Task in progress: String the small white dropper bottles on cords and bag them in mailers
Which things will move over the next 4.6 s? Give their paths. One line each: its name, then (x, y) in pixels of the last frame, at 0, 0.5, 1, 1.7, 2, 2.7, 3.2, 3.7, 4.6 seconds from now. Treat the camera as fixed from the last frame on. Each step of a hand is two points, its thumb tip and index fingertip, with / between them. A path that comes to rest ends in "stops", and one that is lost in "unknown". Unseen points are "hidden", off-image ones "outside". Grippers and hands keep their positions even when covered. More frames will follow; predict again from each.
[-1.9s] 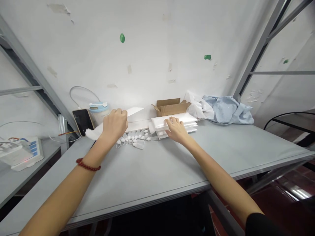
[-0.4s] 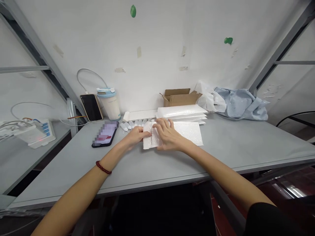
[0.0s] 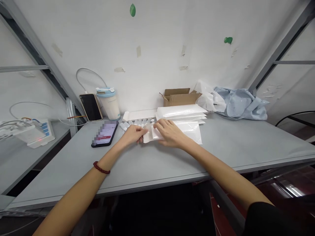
white bubble mailer: (176, 133) (181, 133) (181, 135) (181, 137) (181, 139) (183, 140) (183, 139) (181, 138) (182, 136)
small white dropper bottle with cord: hidden (147, 135) (142, 125) (149, 129) (151, 132) hidden hidden hidden hidden
small white dropper bottle with cord: hidden hidden hidden hidden hidden (146, 132) (142, 124) (151, 131) hidden
left hand: (148, 131)/(144, 137) (144, 138)/(149, 135) (145, 121)/(140, 119) (150, 131)/(149, 129) (151, 133)/(151, 134) (141, 136)/(148, 131) (146, 126)/(142, 122) (152, 132)/(153, 129) (145, 144)/(146, 142)
right hand: (160, 139)/(155, 129) (163, 132)/(160, 124) (161, 134)/(159, 125) (159, 137)/(158, 127) (157, 139)/(155, 130) (158, 150)/(154, 128) (160, 143)/(156, 124) (158, 140)/(153, 124) (160, 136)/(155, 120)

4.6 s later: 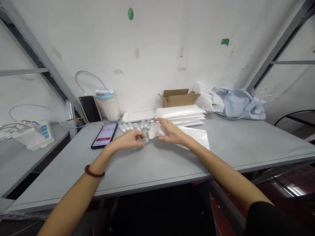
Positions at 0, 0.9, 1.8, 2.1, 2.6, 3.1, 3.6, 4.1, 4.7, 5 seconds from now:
white bubble mailer: (181, 136) (181, 137) (176, 139) (175, 140) (175, 139) (164, 137) (166, 140) (171, 137) (178, 137) (182, 130)
small white dropper bottle with cord: (145, 140) (152, 134) hidden hidden hidden hidden hidden hidden hidden hidden
left hand: (145, 145)/(145, 143) (151, 135)/(154, 131) (153, 142)/(152, 140) (152, 145)/(150, 143) (152, 146)/(152, 143) (147, 137)/(145, 135) (151, 139)/(147, 138) (144, 126)/(145, 129) (155, 138)/(155, 138) (158, 135)/(156, 138)
right hand: (159, 137)/(154, 121) (158, 139)/(152, 124) (155, 146)/(146, 129) (153, 150)/(143, 134) (152, 150)/(143, 134) (150, 141)/(144, 130) (150, 141)/(143, 134) (154, 136)/(149, 133) (155, 133)/(157, 135) (154, 129)/(154, 125)

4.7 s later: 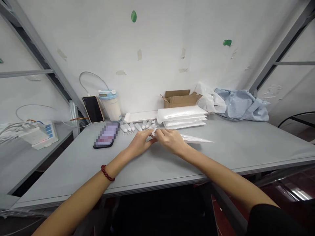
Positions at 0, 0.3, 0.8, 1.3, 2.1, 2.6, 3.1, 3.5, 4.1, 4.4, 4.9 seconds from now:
white bubble mailer: (180, 138) (184, 131) (185, 108) stops
white bubble mailer: (141, 117) (141, 117) (141, 117) (141, 117) (141, 117) (146, 114) (138, 110) (133, 94) (165, 104) (178, 109) (166, 122)
left hand: (156, 138)/(157, 138) (159, 136)/(157, 139) (168, 109)/(166, 110) (148, 113)/(148, 114) (136, 115)/(137, 117) (129, 106)/(130, 109) (122, 112)/(123, 114) (114, 108)/(112, 110) (150, 122)/(150, 123) (158, 136)/(159, 139) (136, 117)/(134, 114)
right hand: (157, 134)/(158, 136) (156, 129)/(156, 125) (178, 116)/(175, 109) (186, 113)/(180, 110) (181, 116)/(174, 113) (184, 116)/(174, 110) (183, 113)/(175, 108) (178, 113)/(175, 104) (165, 116)/(171, 100) (164, 129)/(163, 115) (170, 125)/(164, 127)

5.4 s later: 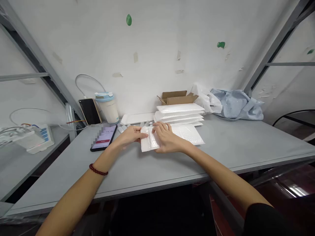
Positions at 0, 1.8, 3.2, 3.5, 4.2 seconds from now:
small white dropper bottle with cord: (121, 129) hidden (124, 132) (127, 133) (137, 133)
right hand: (156, 150)/(153, 135) (157, 145)/(154, 135) stops

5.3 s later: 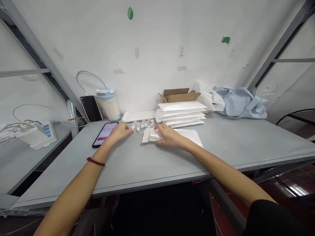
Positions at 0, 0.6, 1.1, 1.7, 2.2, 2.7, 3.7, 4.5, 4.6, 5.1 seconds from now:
small white dropper bottle with cord: (133, 127) (125, 121) (148, 135) hidden hidden hidden hidden hidden hidden hidden
left hand: (134, 130)/(129, 134) (126, 122)/(125, 126) (148, 137)/(148, 140) (147, 132)/(147, 132) (147, 140)/(142, 143) (152, 142)/(151, 143) unknown
right hand: (157, 142)/(154, 131) (157, 142)/(154, 131) (157, 143)/(154, 131) (156, 143)/(152, 132) (154, 144)/(154, 144) (155, 144)/(154, 142) (156, 144)/(152, 139) (157, 138)/(152, 135) (159, 146)/(151, 140) (156, 142)/(151, 144)

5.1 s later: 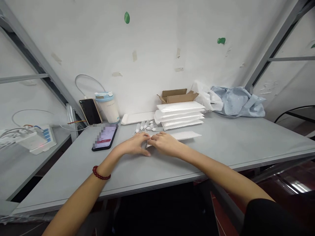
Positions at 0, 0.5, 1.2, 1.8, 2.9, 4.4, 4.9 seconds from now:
white bubble mailer: (174, 137) (185, 133) (200, 132) stops
white bubble mailer: (138, 117) (138, 117) (138, 117) (140, 117) (138, 106) (169, 141) (171, 139)
left hand: (152, 154)/(153, 144) (164, 137)/(157, 143) (154, 128)/(152, 131) (132, 121)/(133, 122) (123, 122)/(122, 121) (146, 141)/(146, 144) (141, 133)/(136, 137)
right hand: (155, 144)/(151, 145) (160, 124)/(158, 125) (164, 128)/(163, 129) (163, 129)/(162, 130) (163, 122)/(159, 115) (154, 154)/(148, 131) (156, 143)/(149, 131)

